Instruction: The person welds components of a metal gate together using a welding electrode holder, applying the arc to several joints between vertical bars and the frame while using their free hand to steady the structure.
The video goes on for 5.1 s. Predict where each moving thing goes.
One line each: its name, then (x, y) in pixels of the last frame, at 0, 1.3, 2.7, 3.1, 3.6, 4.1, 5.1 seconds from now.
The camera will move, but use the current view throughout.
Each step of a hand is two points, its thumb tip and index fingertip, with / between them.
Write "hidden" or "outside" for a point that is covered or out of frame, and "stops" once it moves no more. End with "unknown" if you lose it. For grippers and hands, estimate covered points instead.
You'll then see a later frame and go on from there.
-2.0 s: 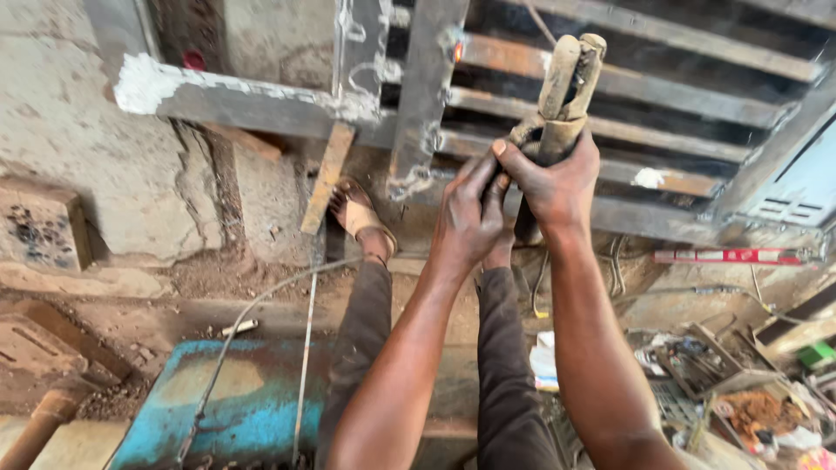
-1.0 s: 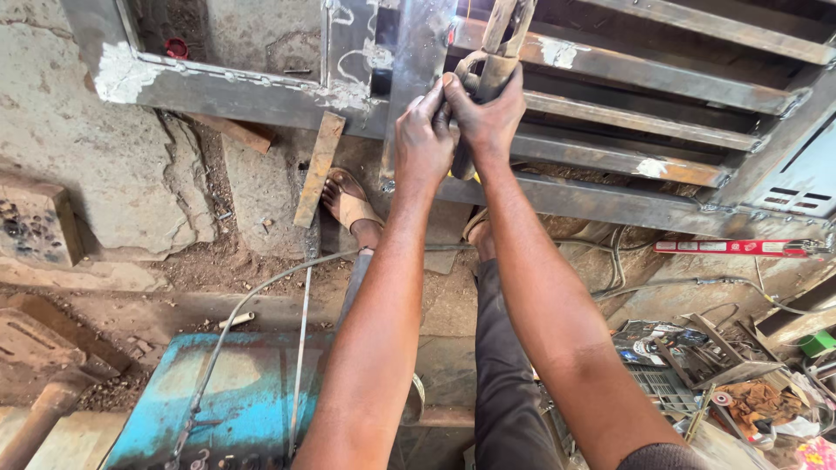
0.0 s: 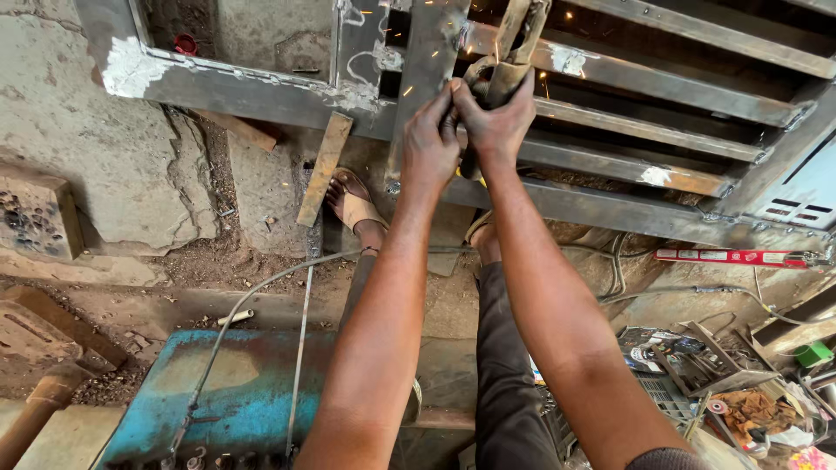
welding electrode holder: (507, 76) (500, 73) (507, 65) (512, 48) (512, 24) (511, 16) (514, 11)
left hand: (451, 112)/(451, 78) (452, 108)/(449, 89) (453, 105)/(451, 73) (453, 109)/(454, 63) (479, 108)/(443, 53) (485, 106)/(443, 55) (481, 107)/(444, 49)
right hand: (456, 84)/(499, 69) (452, 86)/(490, 72) (458, 77)/(502, 53) (466, 60)/(502, 40) (462, 35)/(512, 3) (459, 32)/outside (462, 33)/outside

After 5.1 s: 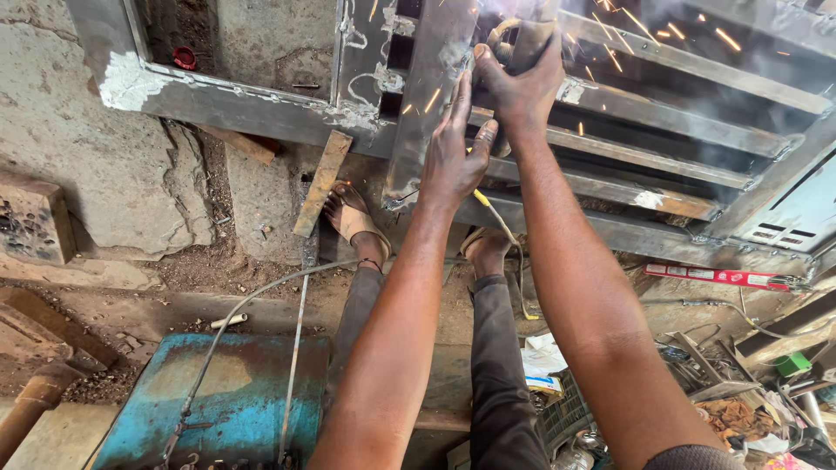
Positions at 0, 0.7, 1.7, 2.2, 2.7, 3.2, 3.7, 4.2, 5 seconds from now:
welding electrode holder: (533, 34) (534, 35) (535, 35) (534, 35) (534, 39) (546, 83) (564, 60) outside outside
left hand: (495, 126)/(464, 67) (496, 124)/(464, 67) (496, 130)/(464, 74) (498, 130)/(465, 79) (494, 131)/(463, 78) (496, 145)/(475, 92) (532, 165)/(495, 93) (646, 91)/(599, 28) (589, 66)/outside
right hand: (481, 51)/(549, 23) (483, 46)/(530, 20) (485, 48)/(537, 22) (489, 51)/(529, 22) (485, 49)/(531, 24) (502, 77)/(544, 61) (526, 91)/(573, 50) (648, 15)/outside outside

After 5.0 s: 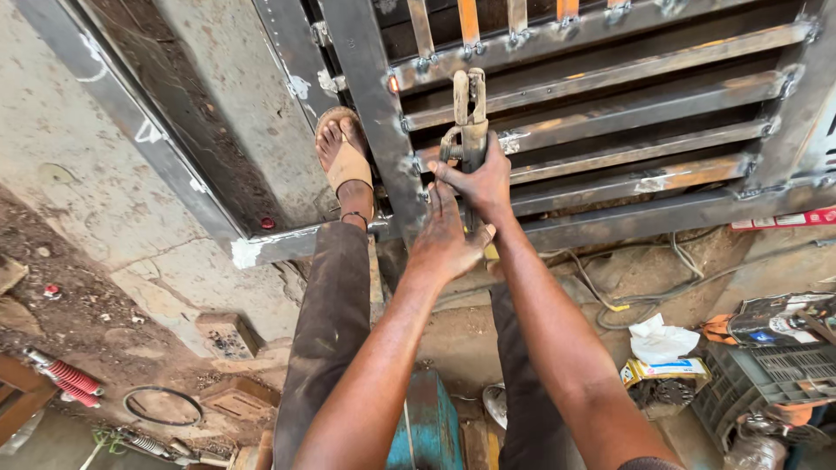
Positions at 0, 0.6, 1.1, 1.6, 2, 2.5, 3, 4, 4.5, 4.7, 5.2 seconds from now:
welding electrode holder: (472, 134) (469, 117) (473, 109) (468, 112) (469, 113) (468, 111) (475, 106) (472, 105) (504, 114) (499, 111) (495, 109)
left hand: (496, 228)/(434, 181) (512, 236)/(464, 184) (515, 236)/(465, 186) (514, 235)/(465, 183) (513, 238)/(467, 184) stops
right hand: (434, 166)/(466, 140) (432, 143)/(463, 121) (435, 140)/(464, 121) (429, 137)/(472, 110) (432, 139)/(461, 118) (431, 137)/(459, 116) (468, 130)/(484, 106) (450, 140)/(480, 105) (465, 130)/(496, 109) (460, 128)/(493, 110) (455, 128)/(493, 110)

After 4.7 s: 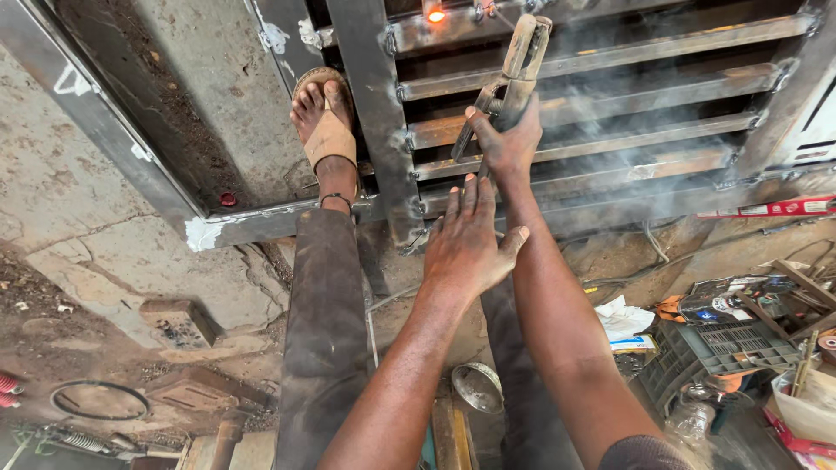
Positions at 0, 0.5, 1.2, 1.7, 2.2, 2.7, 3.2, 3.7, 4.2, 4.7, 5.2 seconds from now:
welding electrode holder: (516, 91) (510, 89) (509, 84) (512, 83) (514, 86) (512, 84) (510, 79) (539, 91) (597, 58) (586, 44) (589, 29)
left hand: (526, 232)/(480, 178) (529, 233)/(483, 175) (526, 232)/(484, 176) (525, 234)/(484, 169) (526, 233)/(487, 171) (524, 230)/(482, 174) (522, 231)/(479, 177) (518, 226)/(475, 178) (518, 132)/(496, 93) (540, 99)/(538, 66) (540, 94)/(537, 61)
right hand: (471, 108)/(508, 90) (465, 108)/(509, 89) (464, 109)/(486, 88) (475, 118)/(494, 98) (475, 109)/(505, 90) (475, 104)/(505, 87) (467, 101)/(512, 80) (492, 104)/(529, 86) (546, 71)/(590, 58) (540, 64)/(581, 45) (540, 55)/(584, 35)

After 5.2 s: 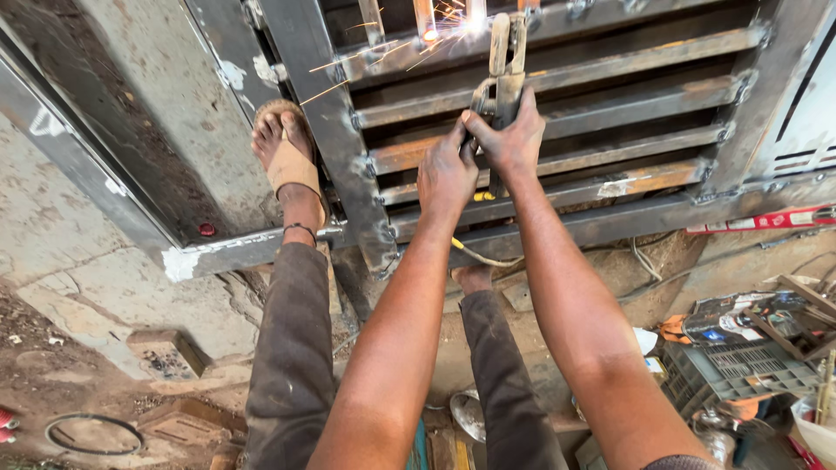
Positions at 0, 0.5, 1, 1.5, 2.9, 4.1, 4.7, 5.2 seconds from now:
welding electrode holder: (507, 89) (503, 88) (506, 88) (503, 89) (517, 145) (398, 315) (408, 301) (481, 253)
left hand: (471, 145)/(466, 116) (469, 142)/(469, 123) (473, 139)/(467, 117) (471, 141)/(466, 120) (478, 188)/(470, 158) (426, 333)/(418, 322) (451, 315)/(446, 306) (529, 278)/(511, 239)
right hand: (465, 112)/(504, 93) (462, 116)/(496, 96) (466, 116)/(500, 100) (466, 118)/(500, 91) (474, 161)/(517, 137) (409, 348)/(398, 310) (420, 334)/(406, 298) (480, 280)/(479, 237)

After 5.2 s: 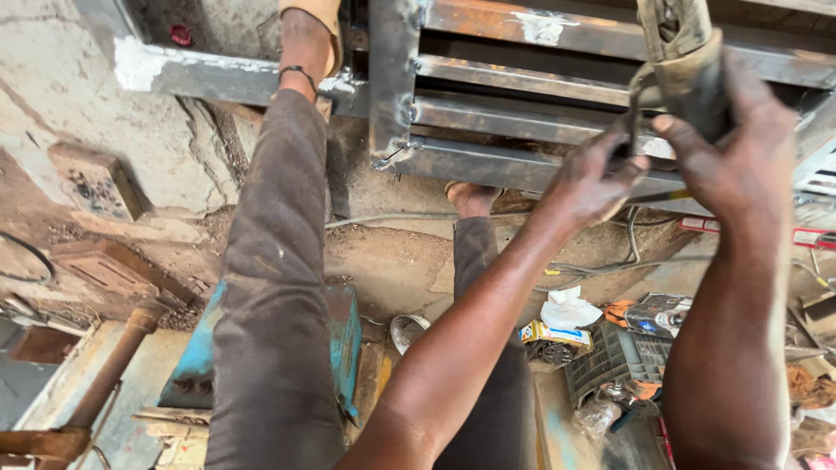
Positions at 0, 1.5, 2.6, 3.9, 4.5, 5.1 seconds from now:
welding electrode holder: (687, 81) outside outside outside outside outside
left hand: (654, 163)/(633, 119) outside outside outside (713, 38)/outside (719, 33)/outside
right hand: (657, 123)/(700, 55) outside outside outside outside outside

